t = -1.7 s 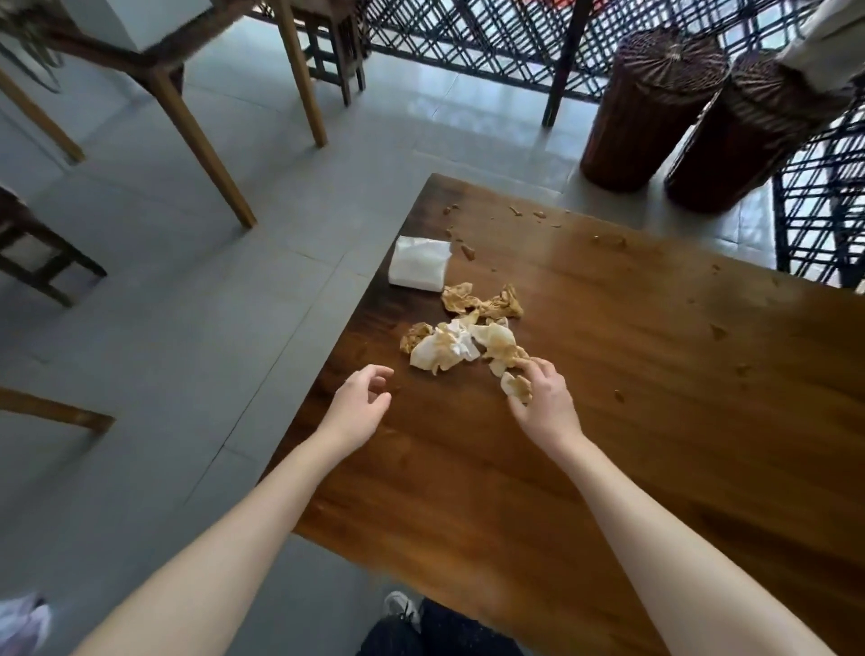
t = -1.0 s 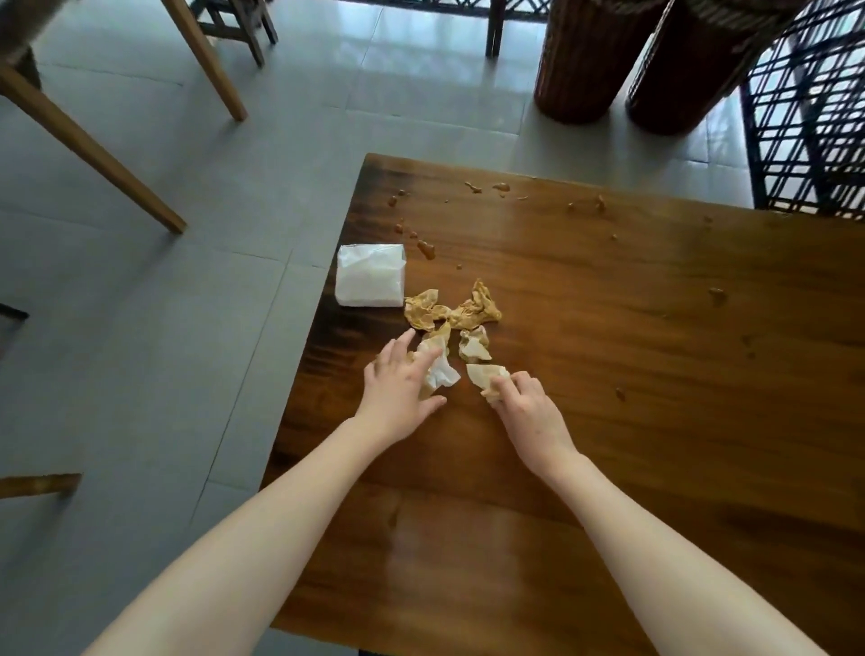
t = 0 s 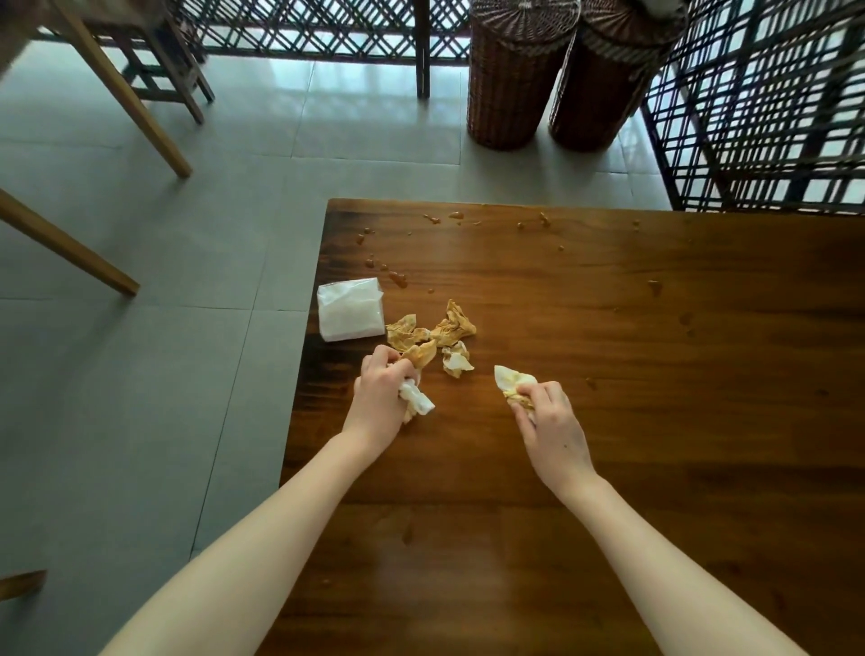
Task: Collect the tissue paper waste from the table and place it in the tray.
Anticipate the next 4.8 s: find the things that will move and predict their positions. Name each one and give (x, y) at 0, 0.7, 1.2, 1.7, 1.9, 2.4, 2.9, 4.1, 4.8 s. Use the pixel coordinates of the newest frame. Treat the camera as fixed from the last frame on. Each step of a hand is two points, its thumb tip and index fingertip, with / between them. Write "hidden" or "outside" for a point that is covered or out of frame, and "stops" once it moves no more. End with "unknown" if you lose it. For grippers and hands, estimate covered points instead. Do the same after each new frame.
crumpled white tissue with yellow stains: (515, 385) (510, 408) (517, 418) (532, 412) (536, 420) (522, 418) (744, 526) outside outside
large crumpled white tissue: (415, 398) (417, 409) (418, 427) (440, 404) (439, 411) (427, 413) (564, 448) outside outside
left hand: (412, 388)/(417, 376) (409, 405)/(420, 393) (413, 425)/(426, 401) (422, 405)/(446, 366) (415, 414)/(442, 382) (408, 421)/(431, 373) (572, 449)/(596, 436) outside outside
right hand: (514, 409)/(517, 389) (509, 433)/(514, 411) (521, 445)/(525, 423) (534, 439)/(538, 419) (537, 449)/(542, 429) (522, 442)/(528, 422) (720, 535)/(724, 521) outside outside

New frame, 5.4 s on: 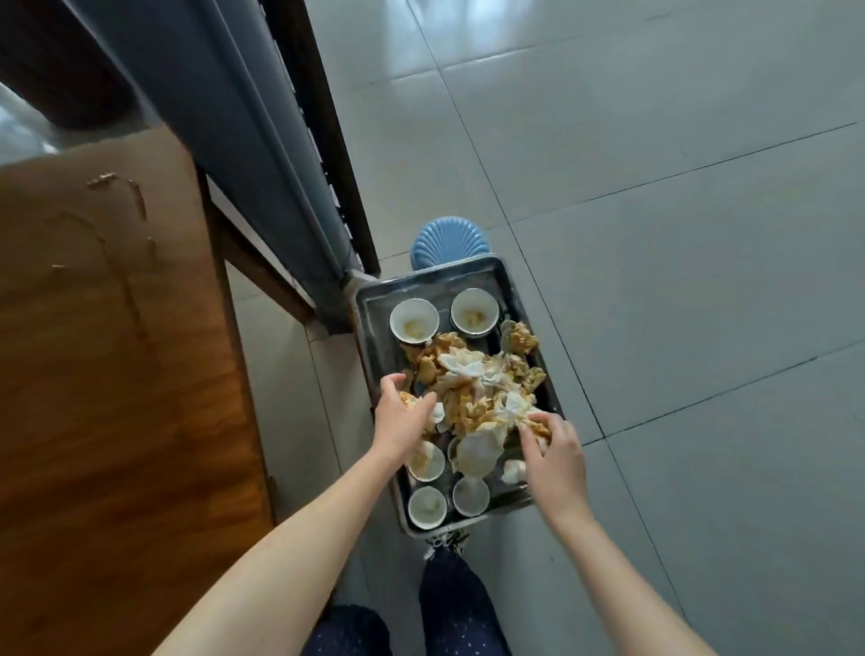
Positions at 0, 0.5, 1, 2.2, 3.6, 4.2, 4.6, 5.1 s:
crumpled white tissue with yellow stains: (522, 414) (515, 410) (492, 347) (475, 332) stops
left hand: (434, 392)/(406, 374) (453, 396)/(415, 373) (451, 386)/(422, 351) (336, 496)/(315, 428) outside outside outside outside
right hand: (525, 425)/(528, 419) (515, 416)/(518, 409) (493, 356)/(494, 346) (412, 513)/(416, 462) outside outside outside outside

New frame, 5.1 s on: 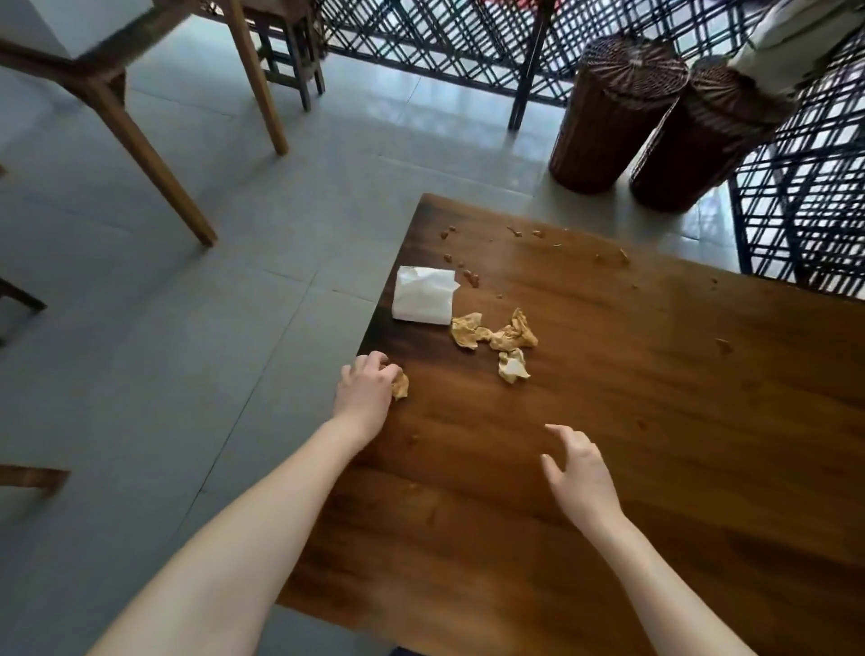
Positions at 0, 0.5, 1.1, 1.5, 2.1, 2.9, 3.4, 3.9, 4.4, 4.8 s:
ring-shaped brown tissue wad: (397, 384) (418, 386) (474, 366) (475, 377) (540, 465) outside outside outside outside outside
crumpled brown tissue: (469, 330) (469, 330) (472, 330) (477, 373) (544, 464) outside outside outside outside outside
bunch of brown and white tissues: (514, 341) (514, 341) (509, 345) (519, 385) (626, 549) outside outside outside outside outside
left hand: (384, 378)/(397, 365) (422, 385)/(418, 374) (480, 356)/(489, 323) (466, 370)/(480, 354) (537, 474)/(564, 438) outside outside outside outside outside
right hand: (544, 456)/(546, 425) (526, 386)/(528, 357) (499, 367)/(505, 337) (528, 394)/(519, 376) (618, 561)/(626, 526) outside outside outside outside outside

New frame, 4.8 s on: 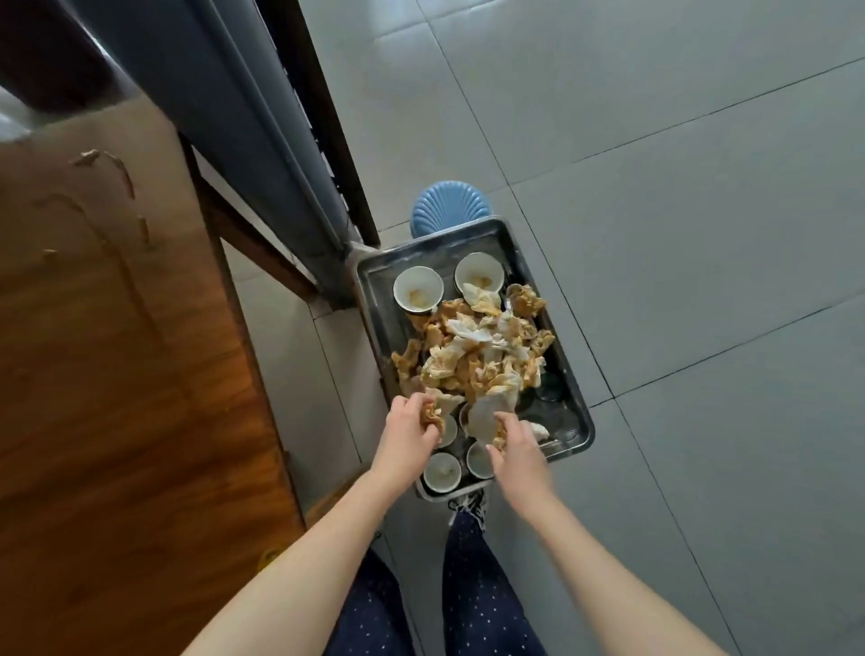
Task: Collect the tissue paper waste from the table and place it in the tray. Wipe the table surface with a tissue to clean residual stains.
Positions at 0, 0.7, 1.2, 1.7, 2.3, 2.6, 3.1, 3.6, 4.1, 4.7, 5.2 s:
ring-shaped brown tissue wad: (431, 413) (442, 435) (442, 435) hidden hidden hidden hidden hidden hidden hidden hidden
crumpled brown tissue: (431, 411) (442, 435) (442, 435) hidden hidden hidden hidden hidden hidden hidden hidden
bunch of brown and white tissues: (500, 433) (479, 421) (479, 421) hidden hidden hidden hidden hidden hidden hidden hidden
left hand: (435, 422)/(434, 399) (427, 444)/(401, 402) (269, 492)/(243, 429) outside outside outside outside outside outside outside outside
right hand: (487, 442)/(493, 414) (499, 455)/(507, 406) (479, 439)/(485, 375) outside outside outside outside outside outside outside outside

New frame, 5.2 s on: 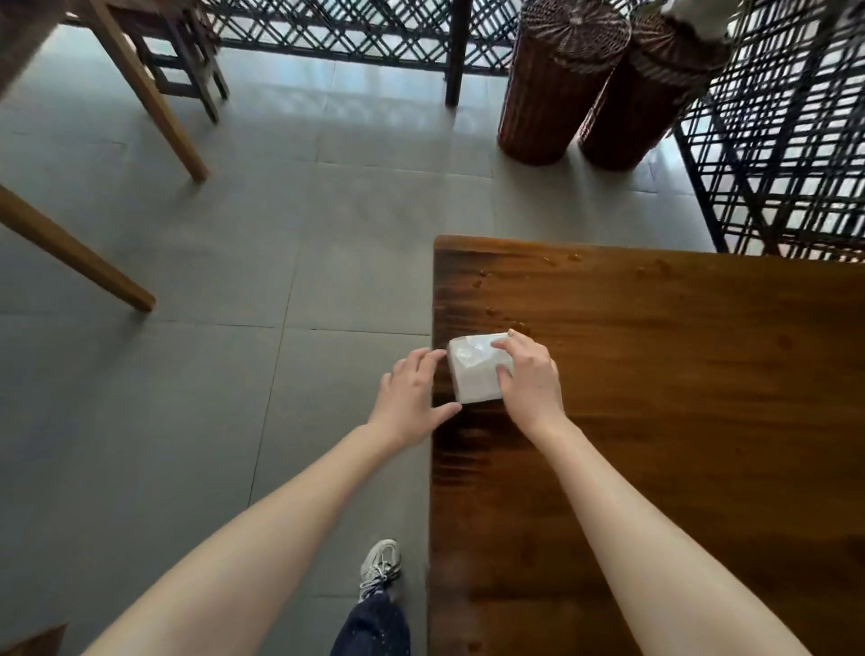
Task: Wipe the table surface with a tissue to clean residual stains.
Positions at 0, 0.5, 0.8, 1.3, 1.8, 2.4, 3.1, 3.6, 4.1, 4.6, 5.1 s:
clean white tissue sheet: (497, 344) (507, 344) (562, 345) (567, 507) (528, 544) (527, 539) (500, 523) (448, 543) (468, 479) (552, 583) outside
left hand: (458, 400)/(439, 346) (466, 395)/(455, 341) (467, 396)/(455, 340) (442, 497)/(426, 427) (447, 625)/(424, 537) (425, 633)/(395, 558) (401, 625)/(376, 557) (392, 595)/(371, 534) (388, 622)/(372, 563) outside/(403, 615) outside/(411, 638)
right hand: (499, 364)/(494, 340) (504, 347)/(502, 337) (571, 347)/(571, 341) (617, 491)/(623, 486) (528, 562)/(532, 539) (512, 565)/(508, 541) (510, 533)/(504, 527) (464, 567)/(444, 545) (477, 487)/(469, 481) (565, 602)/(554, 595) outside

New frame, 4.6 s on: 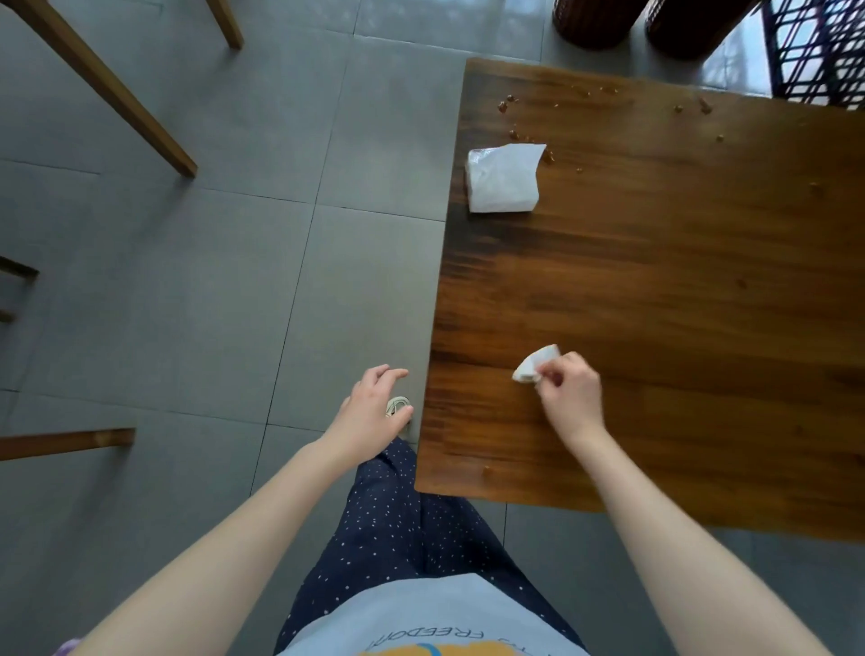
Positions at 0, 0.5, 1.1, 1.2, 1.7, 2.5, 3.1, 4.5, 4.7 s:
clean white tissue sheet: (537, 364) (478, 434) (451, 465) (467, 455) (461, 444) (518, 375) (571, 321) (541, 106) (563, 131)
left hand: (410, 402)/(405, 368) (401, 418)/(411, 383) (389, 443)/(394, 411) (386, 442)/(391, 410) (428, 415)/(433, 374) (427, 338)/(438, 306) (463, 330)/(470, 273) (465, 162)/(473, 102) (469, 164)/(473, 105)
right hand: (546, 379)/(537, 374) (484, 450)/(477, 437) (445, 473)/(442, 474) (471, 467)/(468, 464) (454, 455)/(450, 449) (524, 383)/(520, 376) (576, 333)/(572, 328) (545, 110)/(541, 112) (563, 134)/(559, 131)

